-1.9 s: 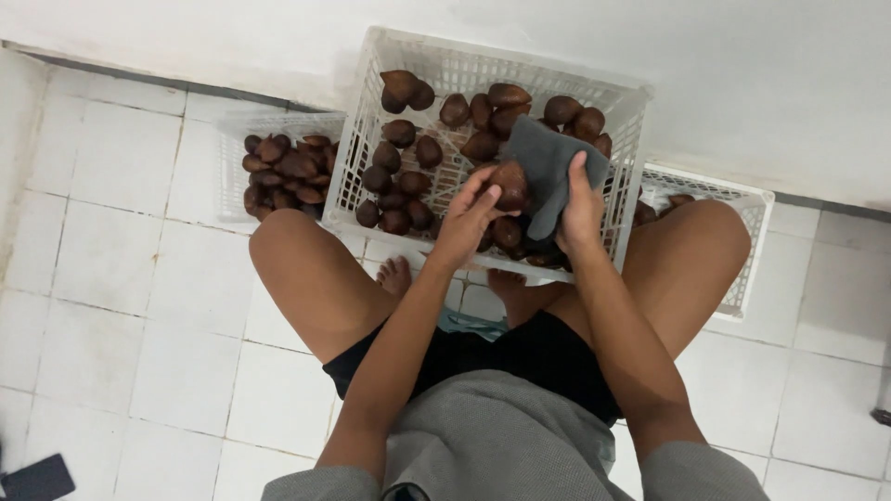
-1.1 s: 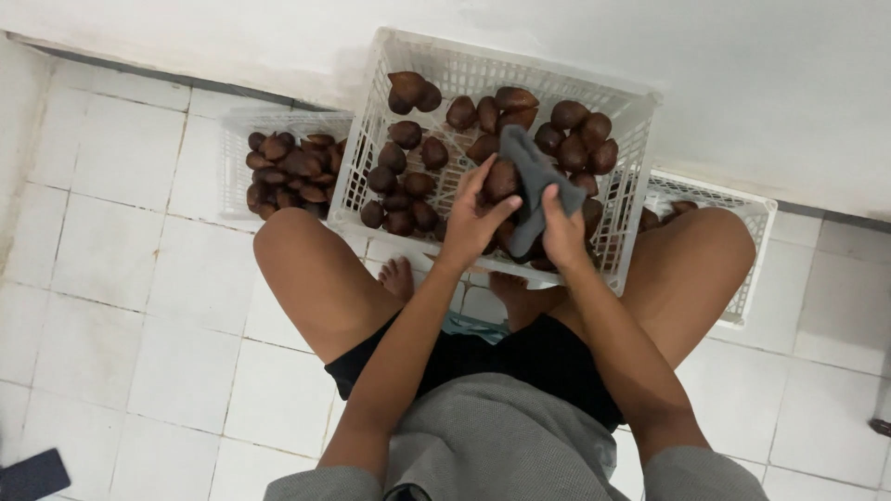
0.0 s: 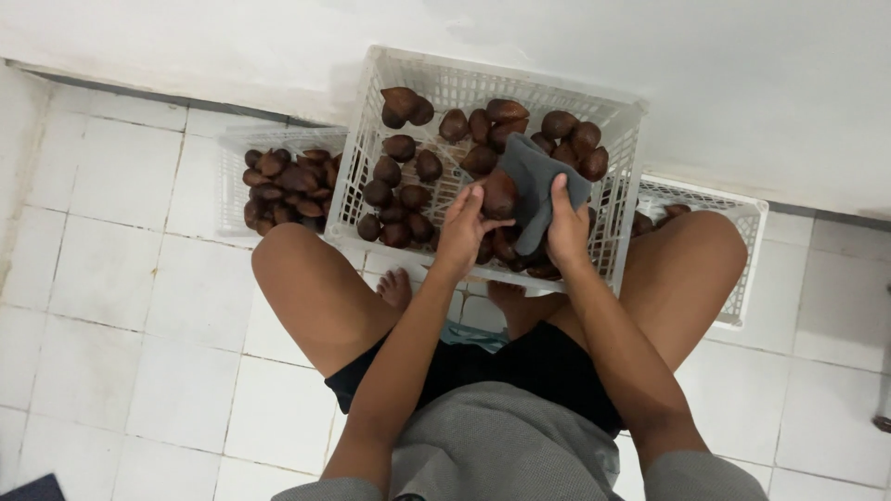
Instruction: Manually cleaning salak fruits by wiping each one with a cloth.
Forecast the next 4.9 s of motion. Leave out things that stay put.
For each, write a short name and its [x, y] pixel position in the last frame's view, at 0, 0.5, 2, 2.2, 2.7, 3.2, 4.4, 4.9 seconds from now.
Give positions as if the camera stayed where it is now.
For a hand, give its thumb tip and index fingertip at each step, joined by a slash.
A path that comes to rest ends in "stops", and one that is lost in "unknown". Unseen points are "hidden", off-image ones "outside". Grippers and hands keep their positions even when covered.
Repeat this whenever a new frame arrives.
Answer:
gray cloth: [537, 184] [514, 191] [500, 199] [498, 193] [497, 194] [522, 191] [505, 195] [509, 194]
brown salak fruit: [498, 193] [491, 195] hidden hidden hidden [486, 192] [487, 208] [490, 206]
left hand: [478, 185]/[497, 177] [502, 190]/[493, 177] [486, 189]/[496, 176] [488, 189]/[498, 177] [492, 190]/[488, 169] [496, 193]/[487, 175] [489, 192]/[496, 178] [484, 190]/[492, 175]
right hand: [556, 177]/[562, 174] [518, 186]/[500, 185] [496, 219]/[506, 172] [497, 210]/[506, 164] [492, 215]/[500, 169] [529, 189]/[518, 170] [503, 212]/[511, 168] [507, 207]/[515, 166]

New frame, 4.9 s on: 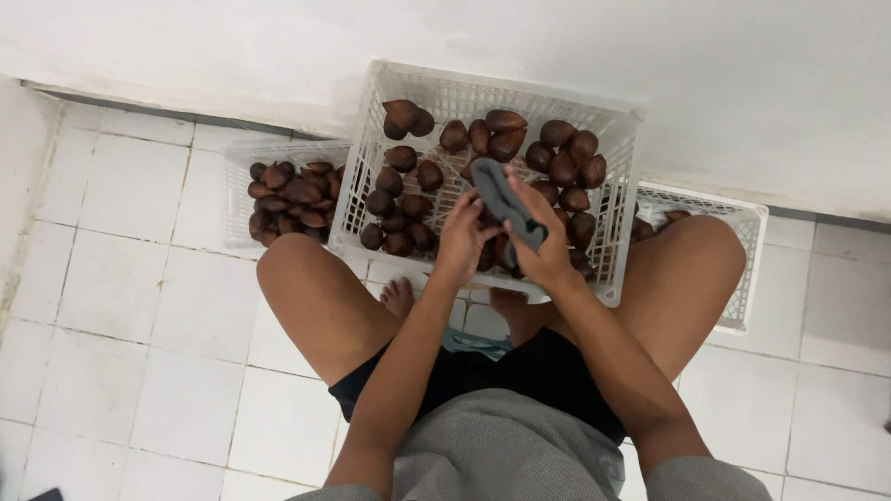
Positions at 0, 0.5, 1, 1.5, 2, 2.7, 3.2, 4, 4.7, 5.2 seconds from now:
left hand: [481, 199]/[489, 185] [490, 199]/[489, 182] [489, 202]/[499, 191] [493, 208]/[495, 187] [500, 209]/[498, 195] [485, 202]/[495, 185] [486, 195]/[499, 186] [500, 205]/[498, 193] stops

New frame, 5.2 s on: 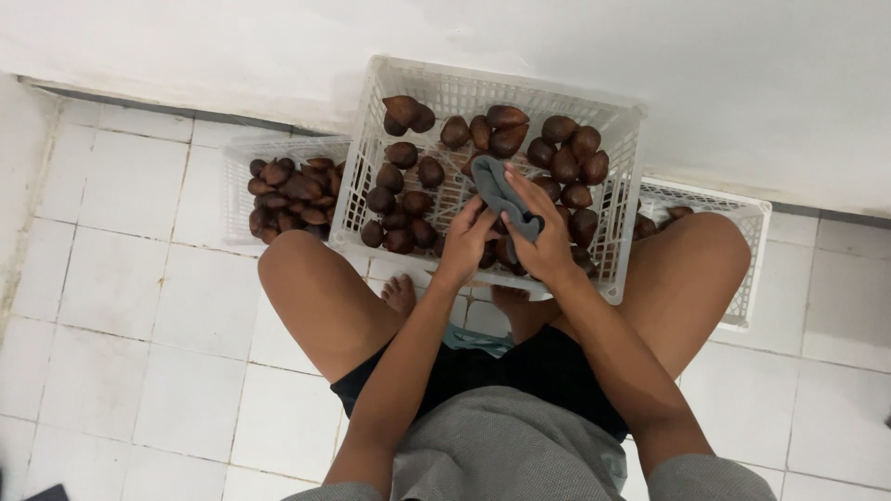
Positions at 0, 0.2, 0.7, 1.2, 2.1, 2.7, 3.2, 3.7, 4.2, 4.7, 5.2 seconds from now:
gray cloth: [503, 196] [505, 197] [505, 196] [497, 207] [501, 198] [510, 191] [488, 199] [371, 186] [245, 235] [292, 237] [300, 238]
brown salak fruit: hidden hidden hidden hidden hidden [484, 185] [451, 199] [355, 171] [242, 217] [287, 217] [292, 216]
left hand: [496, 203]/[498, 184] [497, 206]/[500, 184] [498, 206]/[502, 185] [482, 197]/[488, 180] [493, 201]/[493, 185] [473, 193]/[471, 168] [465, 204]/[458, 183] [232, 179]/[231, 158] [77, 204]/[72, 194] [41, 207]/[42, 196] [39, 204]/[42, 191]
right hand: [503, 209]/[507, 170] [505, 207]/[509, 170] [506, 208]/[509, 172] [499, 224]/[500, 186] [499, 214]/[502, 177] [507, 202]/[514, 167] [467, 226]/[486, 170] [368, 200]/[390, 154] [230, 214]/[264, 205] [276, 214]/[312, 221] [297, 221]/[317, 225]

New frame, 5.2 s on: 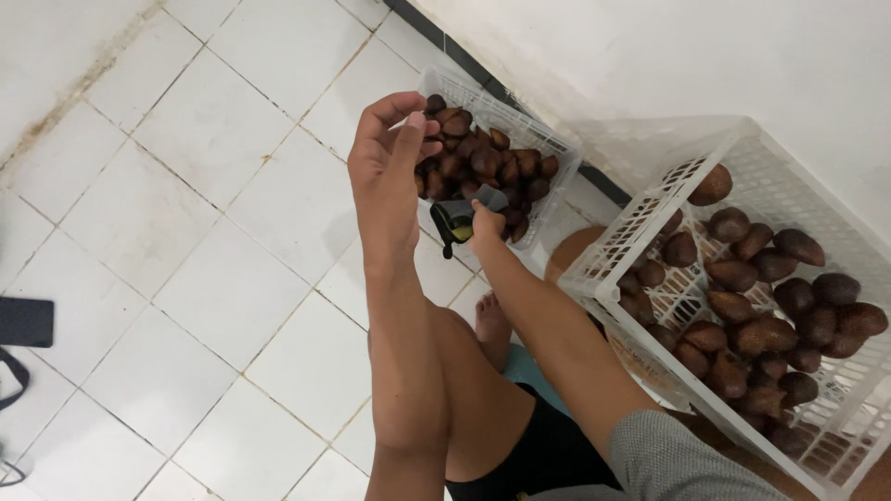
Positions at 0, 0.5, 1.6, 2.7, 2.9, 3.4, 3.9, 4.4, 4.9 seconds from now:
gray cloth: [464, 216] [473, 181] outside [819, 359] [795, 367] [832, 357] [810, 356] [827, 361] [845, 368]
brown salak fruit: hidden hidden [666, 253] [800, 345] [804, 360] [829, 363] [809, 360] [793, 339] [809, 352]
left hand: [415, 118]/[419, 101] [437, 130]/[436, 114] [680, 264]/[688, 244] [799, 364]/[810, 330] [809, 388]/[806, 358] [837, 376]/[844, 347] [818, 381]/[841, 358] [805, 358]/[810, 325] [809, 364]/[823, 338]
right hand: [477, 199]/[484, 211] [484, 167]/[504, 171] outside [869, 373]/[846, 352] [822, 376]/[779, 337] [885, 363]/[824, 339] [857, 367]/[803, 337] [882, 369]/[815, 336] outside/[830, 336]

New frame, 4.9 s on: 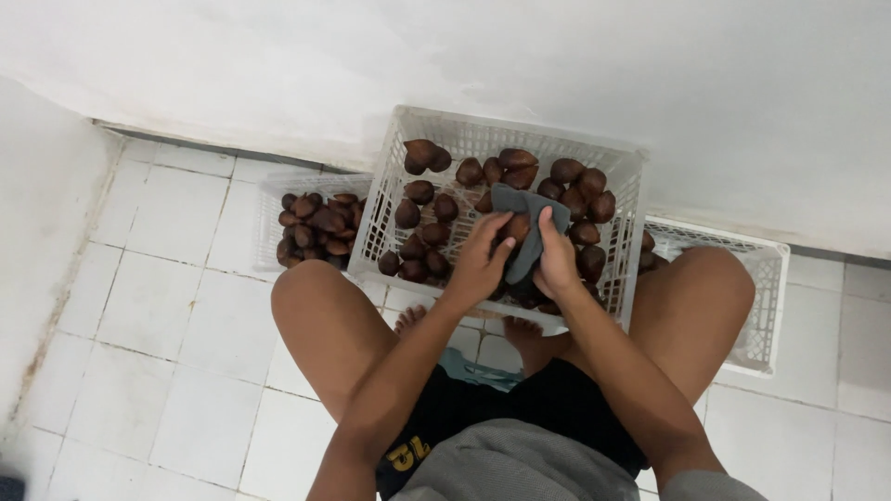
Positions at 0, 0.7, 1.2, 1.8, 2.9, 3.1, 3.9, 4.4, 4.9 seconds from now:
brown salak fruit: [515, 227] [510, 227] [518, 236] [518, 242] [510, 235] [513, 241] [502, 247] [510, 242] [502, 246]
left hand: [509, 235]/[510, 211] [495, 223]/[497, 211] [515, 245]/[515, 219] [522, 254]/[515, 228] [519, 245]/[514, 219] [520, 251]/[518, 224] [510, 234]/[504, 227] [512, 249]/[515, 230] [516, 246]/[505, 233]
right hand: [539, 202]/[535, 207] [542, 211]/[537, 211] [532, 194]/[539, 195] [534, 205]/[539, 202] [542, 224]/[547, 221] [541, 219]/[549, 214] [522, 239]/[524, 202] [534, 214]/[542, 212] [522, 239]/[520, 203]

